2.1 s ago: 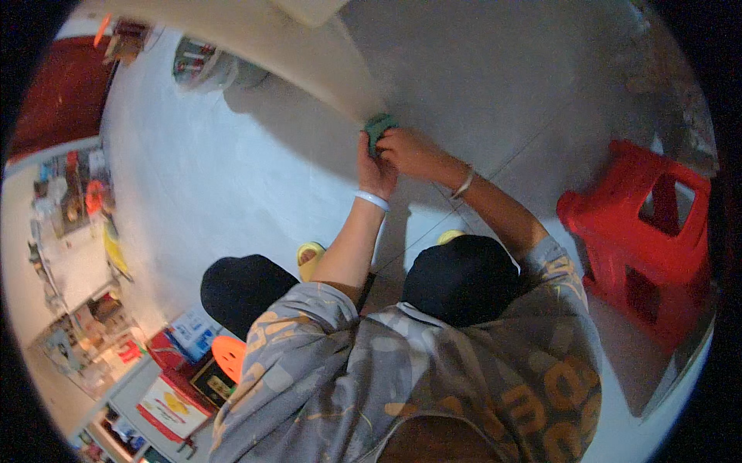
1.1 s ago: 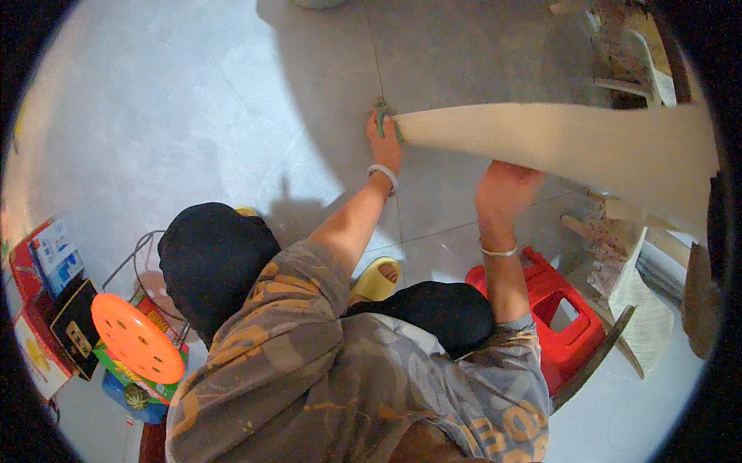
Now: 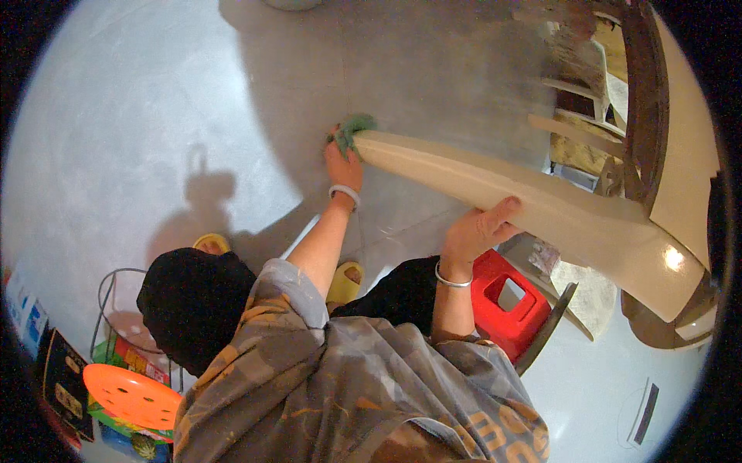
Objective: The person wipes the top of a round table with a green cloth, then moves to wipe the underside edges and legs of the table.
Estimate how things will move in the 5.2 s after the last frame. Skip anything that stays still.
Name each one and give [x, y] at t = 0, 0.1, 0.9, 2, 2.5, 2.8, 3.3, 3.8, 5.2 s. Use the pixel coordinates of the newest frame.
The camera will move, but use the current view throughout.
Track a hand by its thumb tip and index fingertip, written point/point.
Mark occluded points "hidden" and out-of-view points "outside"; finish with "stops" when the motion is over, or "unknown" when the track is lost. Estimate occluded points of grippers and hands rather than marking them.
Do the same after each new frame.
green and pink cleaning cloth: [352, 130] [350, 130] [515, 155] [373, 120] [576, 200] [438, 152] [571, 199] [366, 135] [631, 173]
left hand: [350, 147]/[342, 132] [353, 159]/[344, 143] [509, 175]/[520, 161] [380, 129]/[378, 123] [563, 211]/[584, 178] [436, 166]/[455, 143] [552, 207]/[578, 186] [365, 142]/[373, 126] [639, 183]/[635, 117]
right hand: [517, 202]/[532, 196] [511, 200]/[528, 200] [474, 203]/[503, 206] [492, 197]/[500, 189] [499, 207]/[511, 192] [504, 213]/[508, 194] [517, 212]/[519, 188] [503, 201]/[519, 200] [467, 185]/[469, 179]

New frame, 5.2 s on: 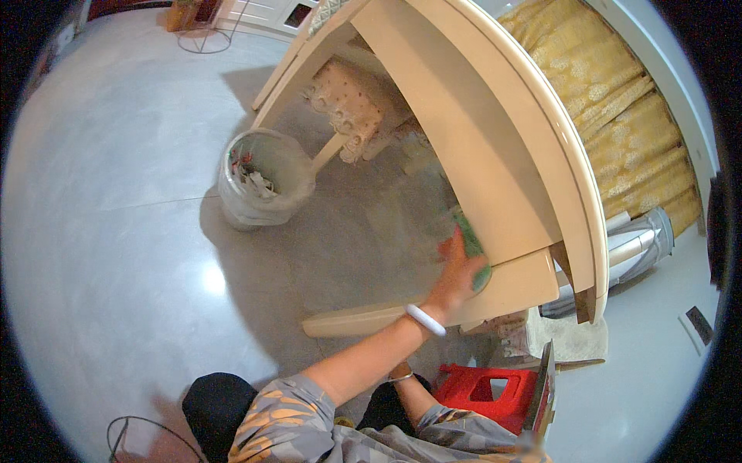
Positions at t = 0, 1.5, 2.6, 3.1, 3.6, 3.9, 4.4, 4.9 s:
green and pink cleaning cloth: [471, 252] [437, 249] [367, 229] [466, 218] [466, 225] [451, 211] [400, 178] [395, 114]
left hand: [478, 253]/[458, 218] [437, 259]/[430, 232] [330, 223]/[320, 211] [457, 231]/[457, 226] [492, 220]/[486, 207] [510, 229]/[501, 220] [468, 176]/[461, 175] [428, 132]/[424, 135]
right hand: [402, 327]/[404, 323] [451, 261]/[454, 247] [392, 221]/[409, 197] [466, 243]/[469, 224] [495, 284]/[511, 248] [504, 276]/[510, 256] [447, 194]/[444, 194] [391, 105]/[427, 85]

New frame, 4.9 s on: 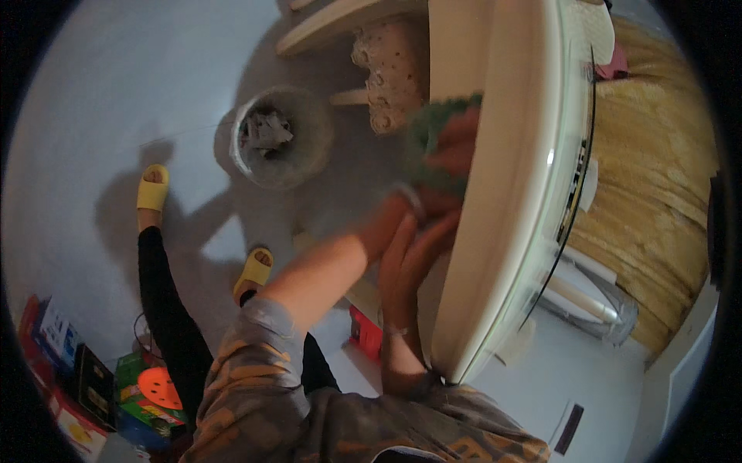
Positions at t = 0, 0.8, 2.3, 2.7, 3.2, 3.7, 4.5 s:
green and pink cleaning cloth: [443, 141] [476, 98] [433, 40] [413, 255] outside [455, 10] [384, 19]
left hand: [456, 193]/[456, 182] [477, 130]/[476, 124] [450, 54]/[444, 51] [436, 257]/[434, 239] [504, 27]/[511, 16] [457, 30]/[456, 30] [405, 37]/[399, 37]
right hand: [408, 221]/[466, 207] [423, 132]/[491, 129] [490, 225]/[505, 194] [482, 126]/[481, 90] outside outside outside/[455, 10]

